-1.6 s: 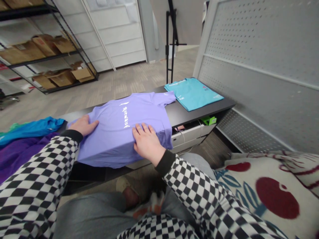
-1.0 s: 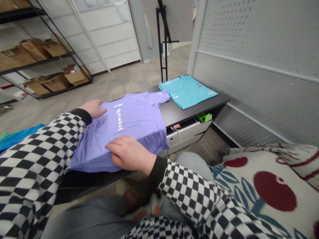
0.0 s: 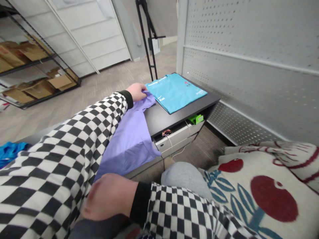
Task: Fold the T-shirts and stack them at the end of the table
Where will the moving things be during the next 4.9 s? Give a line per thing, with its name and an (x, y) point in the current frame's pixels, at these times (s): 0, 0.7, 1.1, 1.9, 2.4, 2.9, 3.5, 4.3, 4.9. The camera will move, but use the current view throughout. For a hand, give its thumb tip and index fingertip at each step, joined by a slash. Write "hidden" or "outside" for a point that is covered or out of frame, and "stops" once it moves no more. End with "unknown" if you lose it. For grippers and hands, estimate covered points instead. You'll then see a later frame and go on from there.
lavender T-shirt: (130, 136) (103, 146) (102, 146) (105, 148) (110, 144) (103, 146) (98, 150) (106, 148) (104, 154)
left hand: (144, 97)/(147, 95) (96, 124)/(94, 120) (99, 125)/(97, 121) (101, 111)/(100, 112) (114, 100)/(114, 102) (107, 98)/(107, 99) (109, 134)/(111, 132) (120, 118)/(119, 110) (121, 118)/(119, 108)
right hand: (82, 206)/(92, 205) (95, 195)/(97, 195) (95, 191)/(93, 193) (110, 141)/(105, 135) (116, 146)/(117, 135) (120, 144)/(119, 132) (142, 139)/(146, 139) (136, 145)/(143, 141) (131, 170)/(128, 169)

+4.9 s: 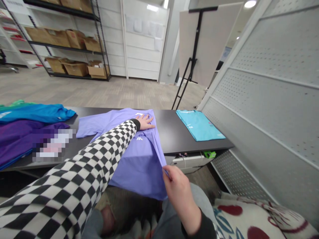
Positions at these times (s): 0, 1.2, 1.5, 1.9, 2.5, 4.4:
lavender T-shirt: (136, 149) (135, 143) (133, 143) (131, 143) (131, 144) (126, 140)
left hand: (155, 127)/(153, 118) (139, 120)/(135, 120) (135, 115)/(133, 117) (136, 121)/(128, 124) (125, 122)/(124, 123) (146, 157)/(145, 163)
right hand: (165, 171)/(160, 170) (156, 111)/(154, 112) (154, 111)/(154, 112) (153, 112)/(151, 112) (155, 111)/(153, 111) (141, 117)/(140, 113)

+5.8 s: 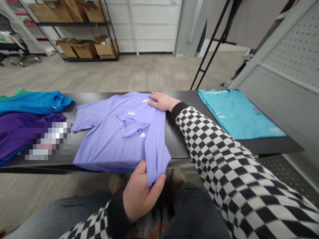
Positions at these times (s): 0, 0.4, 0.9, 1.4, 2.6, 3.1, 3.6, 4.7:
lavender T-shirt: (127, 135) (131, 137) (130, 137) (130, 134) (130, 136) (131, 137) (131, 136) (139, 139)
left hand: (161, 176)/(162, 185) (168, 167)/(168, 159) (169, 186)/(171, 189) (161, 182)/(163, 177) (134, 192)/(139, 188) (90, 165)/(100, 156) unknown

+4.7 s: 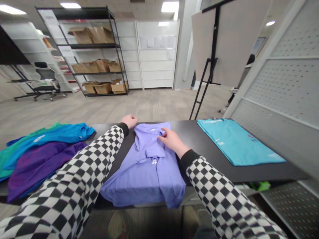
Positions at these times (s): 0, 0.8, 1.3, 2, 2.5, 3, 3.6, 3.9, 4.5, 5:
lavender T-shirt: (149, 166) (148, 163) (149, 163) (149, 164) (148, 163) (150, 164) (147, 170) (143, 174) (153, 163) (154, 166)
left hand: (139, 121)/(137, 123) (140, 122)/(142, 122) (142, 123)/(143, 123) (144, 126)/(144, 127) (145, 129)/(145, 129) (129, 140)/(130, 138) (114, 197)/(111, 183) (119, 169)/(123, 161) (141, 145)/(144, 140) (141, 145)/(144, 139)
right hand: (159, 137)/(160, 129) (171, 142)/(169, 137) (172, 142)/(169, 137) (170, 141)/(170, 135) (174, 137)/(173, 139) (173, 135)/(170, 135) (145, 156)/(145, 147) (145, 158)/(143, 151) (114, 184)/(124, 191) (115, 183)/(120, 182)

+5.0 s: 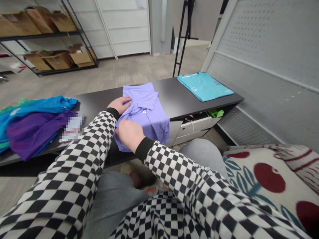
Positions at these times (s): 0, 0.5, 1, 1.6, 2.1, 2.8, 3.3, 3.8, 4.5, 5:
right hand: (118, 128)/(121, 129) (130, 121)/(132, 125) (129, 129)/(133, 133) (137, 127)/(138, 134) (127, 123)/(135, 126) (131, 117)/(136, 122) (138, 117)/(140, 122) (137, 134)/(137, 132) (142, 143)/(142, 144) (139, 149)/(142, 146)

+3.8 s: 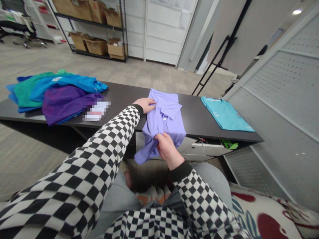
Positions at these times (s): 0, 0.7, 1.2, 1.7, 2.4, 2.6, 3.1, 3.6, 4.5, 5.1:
right hand: (154, 137)/(154, 136) (154, 147)/(153, 148) (148, 151)/(150, 149) unknown

